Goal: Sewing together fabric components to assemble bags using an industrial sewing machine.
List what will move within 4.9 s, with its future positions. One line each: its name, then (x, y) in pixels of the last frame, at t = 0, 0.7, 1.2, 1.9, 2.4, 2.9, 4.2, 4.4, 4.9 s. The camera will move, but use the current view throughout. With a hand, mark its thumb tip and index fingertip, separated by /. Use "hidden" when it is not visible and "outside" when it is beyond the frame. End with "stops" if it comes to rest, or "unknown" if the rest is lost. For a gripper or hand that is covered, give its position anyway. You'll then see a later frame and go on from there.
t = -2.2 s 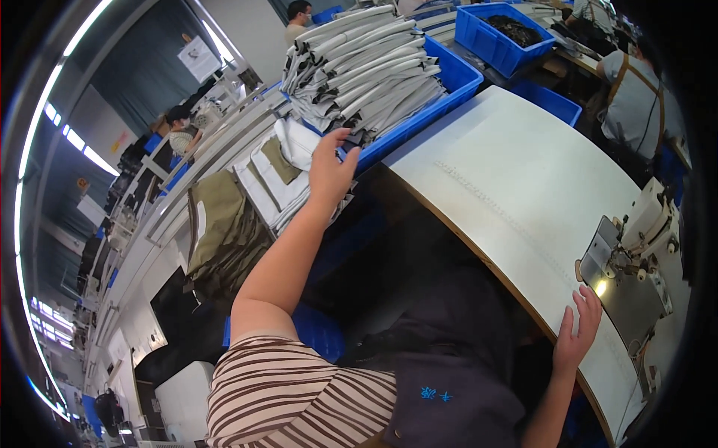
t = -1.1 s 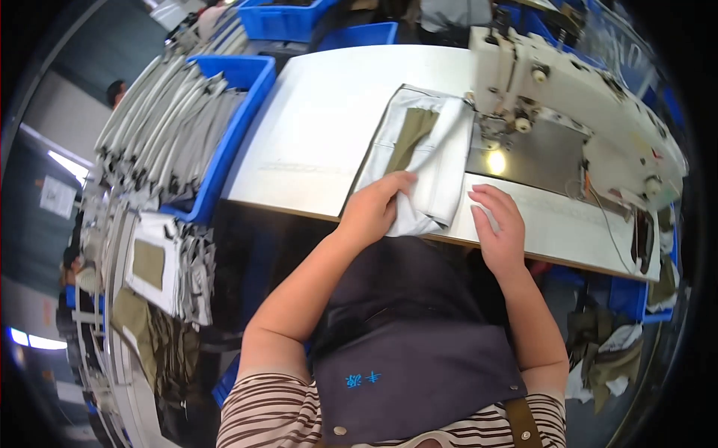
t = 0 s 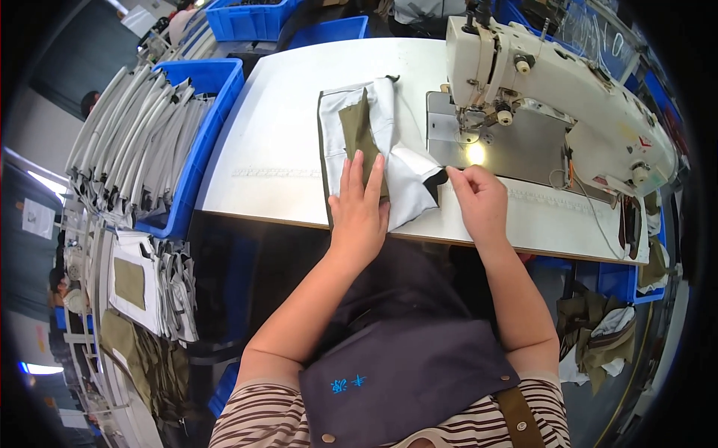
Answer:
light gray and olive fabric bag panel: (370, 155) (364, 157) (374, 155) (377, 159) (400, 185) (392, 207) (387, 208) (385, 209) (376, 211)
left hand: (382, 207)/(378, 158) (385, 210)/(376, 167) (405, 197)/(403, 177) (396, 196)/(401, 183) (385, 195)/(389, 190) (410, 221)/(405, 203) (400, 215)/(386, 214) (398, 215)/(385, 216) (379, 222)/(373, 207)
right hand: (452, 175)/(456, 181) (405, 210)/(408, 199) (416, 203)/(409, 189) (419, 212)/(423, 195) (430, 234)/(449, 216) (434, 231)/(444, 225) (433, 230)/(452, 232) (433, 234)/(456, 239) (443, 221)/(442, 210)

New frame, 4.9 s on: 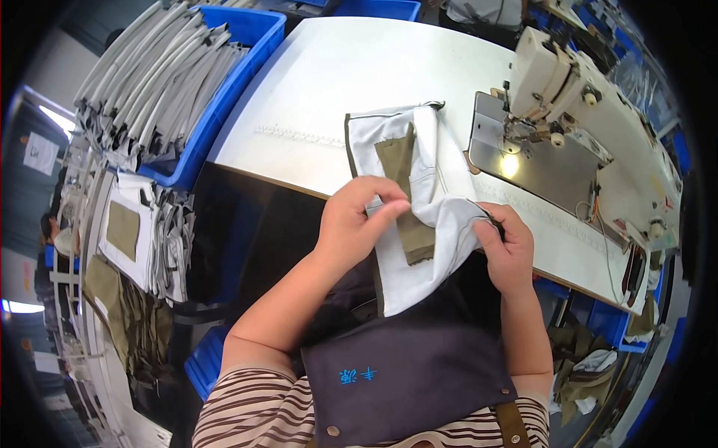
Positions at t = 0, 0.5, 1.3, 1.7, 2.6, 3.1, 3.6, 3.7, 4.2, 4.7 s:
light gray and olive fabric bag panel: (413, 202) (411, 191) (404, 193) (406, 191) (393, 197) (393, 200) (393, 201) (395, 200) (392, 200) (399, 195)
left hand: (408, 212)/(404, 195) (418, 214)/(410, 197) (417, 221)/(412, 195) (414, 216)/(400, 212) (400, 217)/(411, 193) (394, 231)/(408, 216) (394, 217)/(394, 196) (382, 213)/(380, 199) (396, 221)/(394, 209) (402, 223)/(402, 214)
right hand: (472, 225)/(472, 213) (463, 226)/(465, 213) (462, 229)/(462, 214) (451, 230)/(452, 219) (437, 231)/(441, 219) (430, 239)/(437, 226) (429, 242)/(437, 229) (435, 239)/(441, 226) (439, 242)/(436, 223) (433, 243)/(428, 222)

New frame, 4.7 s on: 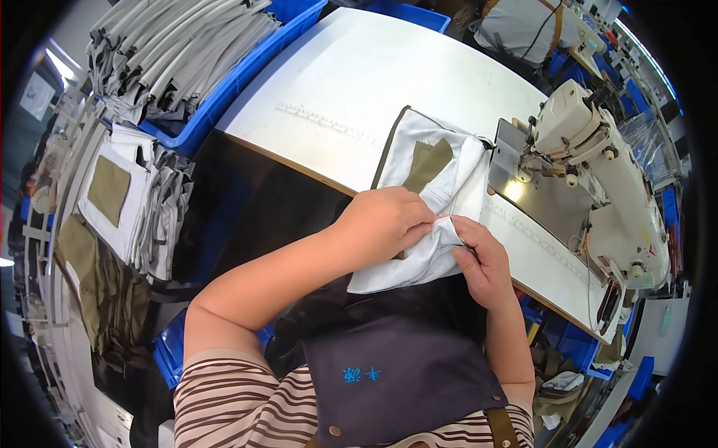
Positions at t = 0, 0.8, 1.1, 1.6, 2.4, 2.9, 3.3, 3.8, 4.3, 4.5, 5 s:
light gray and olive fabric bag panel: (426, 202) (432, 201) (422, 192) (350, 135) (447, 141) (446, 134) (446, 131) (445, 130) (472, 132) stops
left hand: (426, 229)/(427, 221) (429, 226)/(422, 217) (382, 195)/(386, 196) (379, 89)/(371, 87) (499, 168)/(496, 165) (502, 164)/(510, 154) (506, 165)/(514, 156) (511, 158)/(510, 156) (486, 187)/(505, 182) (484, 175)/(491, 172) (497, 188)/(508, 187)
right hand: (451, 253)/(449, 233) (453, 250)/(462, 245) (425, 237)/(439, 236) (370, 148)/(352, 168) (494, 217)/(507, 201) (499, 209)/(511, 186) (500, 209)/(511, 188) (502, 211)/(512, 189) (524, 198)/(521, 192) (521, 200)/(516, 193) (502, 218)/(499, 215)

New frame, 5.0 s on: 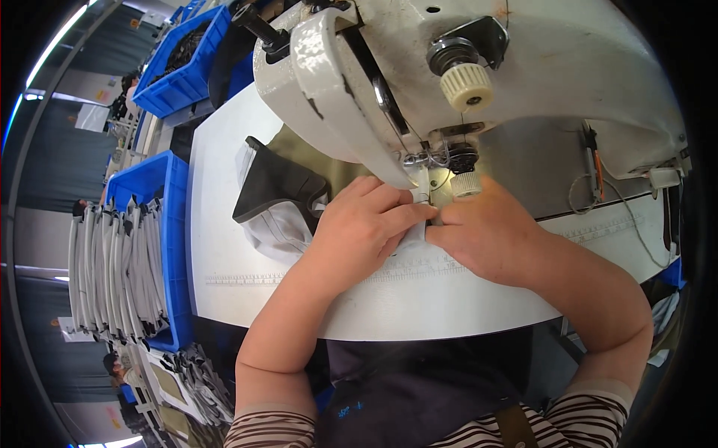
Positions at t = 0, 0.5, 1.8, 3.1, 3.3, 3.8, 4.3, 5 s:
light gray and olive fabric bag panel: (320, 196) (319, 199) (319, 194) (319, 180) (318, 180) (320, 183) (321, 180) (319, 186)
left hand: (409, 223)/(421, 213) (400, 226)/(410, 215) (416, 225)/(423, 204) (409, 198)/(406, 186) (405, 199)/(407, 188) (412, 227)/(420, 217) (409, 207)/(404, 194) (416, 221)/(412, 216)
right hand: (449, 244)/(443, 243) (449, 244)/(452, 243) (457, 238)/(441, 221) (455, 197)/(432, 172) (457, 205)/(433, 176) (455, 222)/(427, 178) (456, 216)/(442, 186) (454, 203)/(451, 190)

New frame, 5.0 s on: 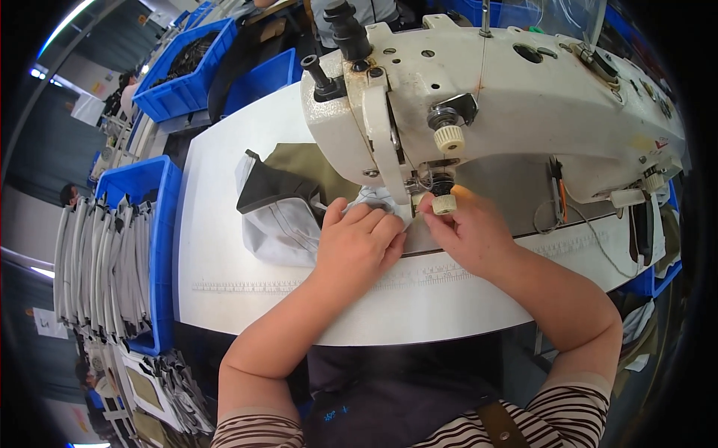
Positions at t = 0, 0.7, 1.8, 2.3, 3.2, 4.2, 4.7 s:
light gray and olive fabric bag panel: (314, 204) (318, 199) (311, 175) (311, 175) (305, 166) (253, 288) (291, 301)
left hand: (398, 239)/(395, 234) (391, 245)/(401, 231) (378, 212)/(393, 200) (379, 211)/(394, 198) (366, 200)/(344, 164) (316, 325)/(309, 313) (235, 313)/(233, 302)
right hand: (431, 225)/(428, 214) (435, 247)/(429, 241) (427, 237)/(416, 212) (428, 237)/(417, 214) (431, 227)/(424, 206) (340, 316)/(290, 314) (383, 316)/(347, 315)

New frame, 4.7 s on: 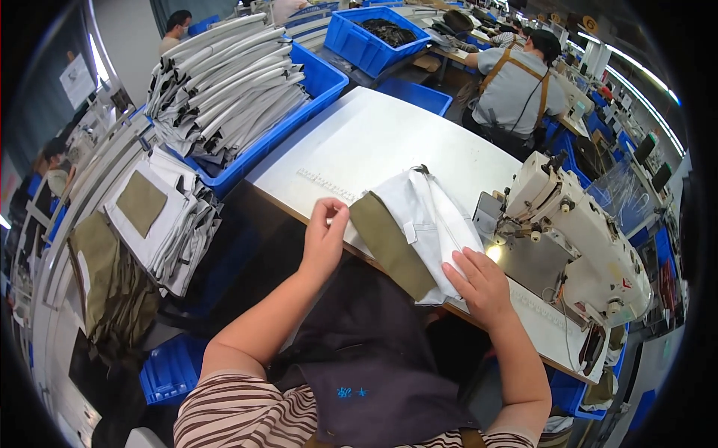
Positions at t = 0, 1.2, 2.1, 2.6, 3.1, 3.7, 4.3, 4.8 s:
light gray and olive fabric bag panel: (415, 235) (441, 224) (442, 233) (456, 241) (454, 261) (449, 268) (457, 255) (456, 257)
left hand: (350, 214)/(349, 206) (426, 269)/(432, 257) (420, 284)/(428, 287) (420, 276)/(432, 261) (444, 266)/(443, 252) (444, 259)/(441, 245) (444, 255)/(442, 244) (452, 274)/(454, 260)
right hand: (461, 282)/(446, 266) (445, 266)/(443, 254) (461, 287)/(460, 279) (464, 285)/(472, 277) (467, 283)/(487, 287) (480, 278)/(490, 280) (476, 282)/(494, 280) (470, 280)/(479, 274)

